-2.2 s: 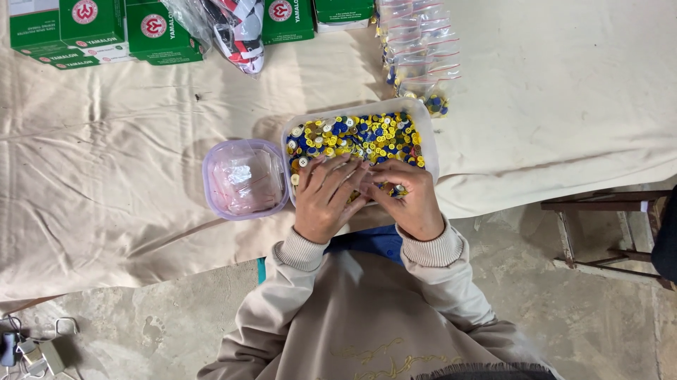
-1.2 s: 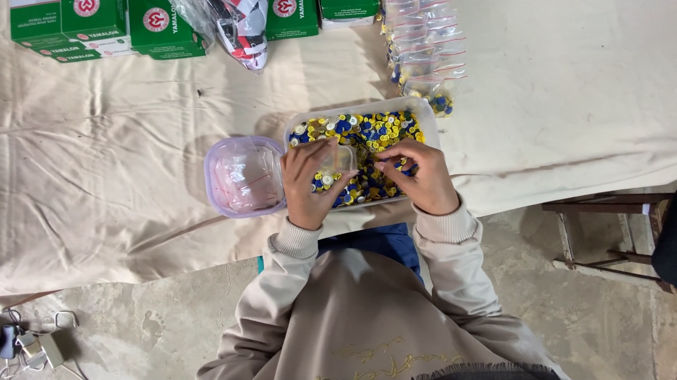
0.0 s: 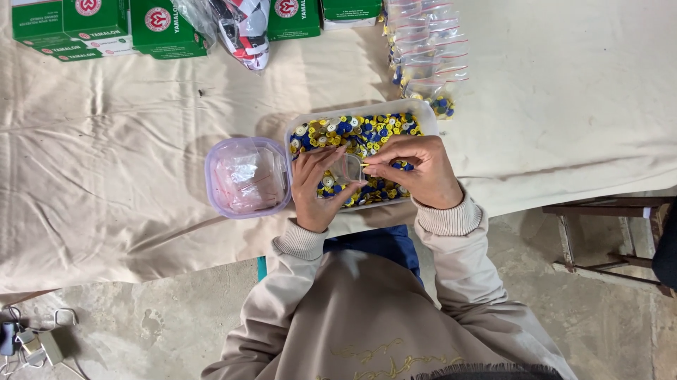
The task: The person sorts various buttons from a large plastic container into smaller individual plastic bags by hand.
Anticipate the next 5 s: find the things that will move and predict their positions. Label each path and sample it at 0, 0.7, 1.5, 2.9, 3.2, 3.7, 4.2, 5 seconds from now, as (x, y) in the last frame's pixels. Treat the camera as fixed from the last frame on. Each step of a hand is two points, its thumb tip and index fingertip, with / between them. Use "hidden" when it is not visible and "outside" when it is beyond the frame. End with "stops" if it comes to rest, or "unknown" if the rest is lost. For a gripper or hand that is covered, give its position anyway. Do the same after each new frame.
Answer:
right hand: (365, 169)/(364, 162) (376, 160)/(374, 154) (376, 185)/(376, 181) (362, 159)/(358, 149) (368, 152)/(363, 137) (378, 163)/(373, 144) (371, 166)/(372, 163) (367, 169)/(367, 156)

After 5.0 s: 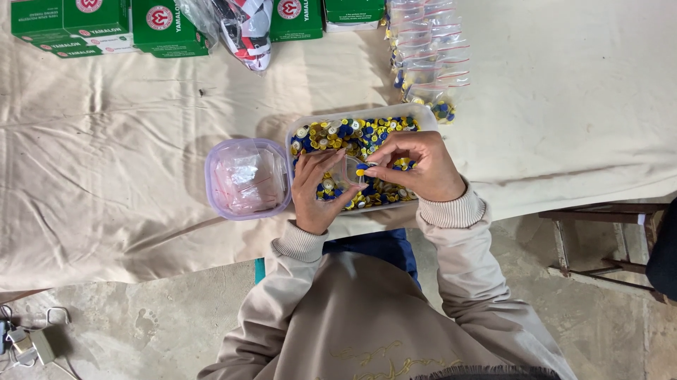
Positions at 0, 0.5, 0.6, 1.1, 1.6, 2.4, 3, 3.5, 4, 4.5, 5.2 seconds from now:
right hand: (368, 172)/(368, 160) (360, 172)/(358, 163) (358, 172)/(358, 161) (373, 155)/(367, 154) (366, 177)/(367, 174) (372, 175)/(373, 166) (358, 173)/(364, 162) (366, 148)/(368, 146) (368, 168)/(363, 148) (367, 168)/(363, 153) (375, 164)/(376, 159)

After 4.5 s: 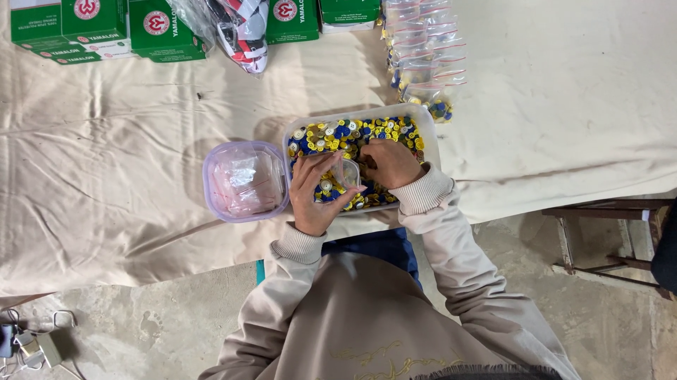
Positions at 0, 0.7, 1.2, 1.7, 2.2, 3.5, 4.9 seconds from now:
pinch of blue and yellow buttons: hidden (372, 160) (356, 167) hidden hidden hidden hidden
right hand: (366, 168)/(361, 154) (371, 165)/(372, 159) (356, 171)/(354, 162) (362, 150)/(359, 141) (353, 171)/(350, 161) (357, 170)/(358, 157) (369, 162)/(368, 161)

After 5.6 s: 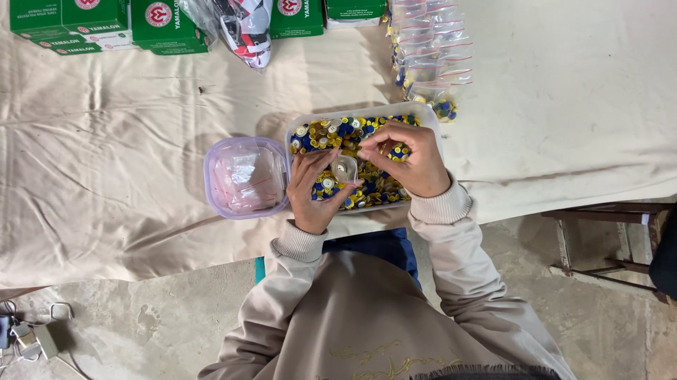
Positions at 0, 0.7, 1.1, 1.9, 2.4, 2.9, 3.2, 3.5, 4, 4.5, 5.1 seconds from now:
right hand: (361, 151)/(359, 146) (359, 167)/(359, 160) (360, 166)/(357, 158) (358, 165)/(361, 154) (359, 167)/(359, 157) (367, 152)/(366, 145) (387, 160)/(383, 149) (378, 168)/(377, 162) (374, 148)/(374, 143) (364, 148)/(366, 141) (374, 168)/(374, 164)

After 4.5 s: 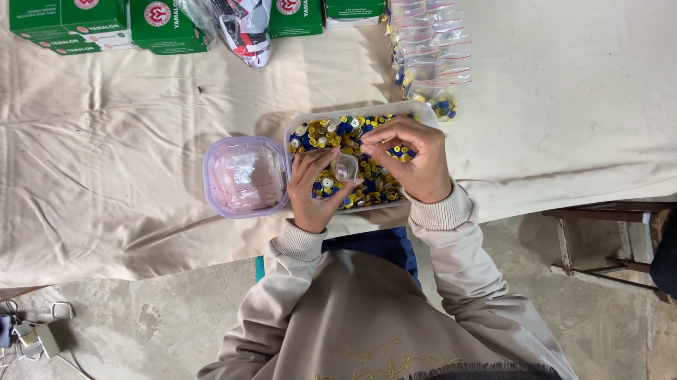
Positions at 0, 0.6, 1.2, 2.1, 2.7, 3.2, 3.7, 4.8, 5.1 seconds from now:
blue button: hidden hidden (372, 158) (343, 165) (340, 170) (341, 175) hidden hidden hidden
right hand: (363, 146)/(364, 139) (373, 167)/(373, 163) (369, 166)/(370, 153) (345, 169)/(347, 160) (377, 165)/(375, 156) (371, 168)/(370, 167) (370, 167)/(366, 160) (350, 159)/(350, 149) (365, 166)/(360, 161)

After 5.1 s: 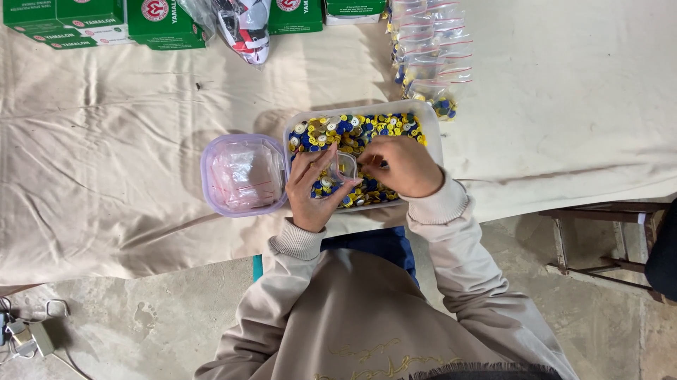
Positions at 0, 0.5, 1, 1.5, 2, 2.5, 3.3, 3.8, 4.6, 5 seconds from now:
small clear zip bag: (343, 167) (343, 168) (343, 168) (345, 169) (345, 169) (342, 169) (362, 149) (383, 127) (380, 19) (384, 9)
pinch of yellow and white buttons: hidden hidden (373, 153) (352, 168) (350, 164) hidden hidden hidden hidden hidden
left hand: (356, 175)/(333, 145) (355, 177)/(332, 146) (356, 178)/(334, 146) (354, 176)/(333, 146) (355, 175)/(335, 147) (357, 178)/(333, 142) (358, 144)/(338, 170) (383, 124)/(375, 134) (257, 168)/(246, 155) (252, 171)/(236, 146)
right hand: (365, 166)/(359, 160) (353, 175)/(348, 173) (371, 156)/(372, 144) (352, 169)/(356, 161) (351, 163)/(350, 159) (352, 173)/(352, 173) (373, 133)/(374, 132) (390, 132)/(377, 86) outside outside

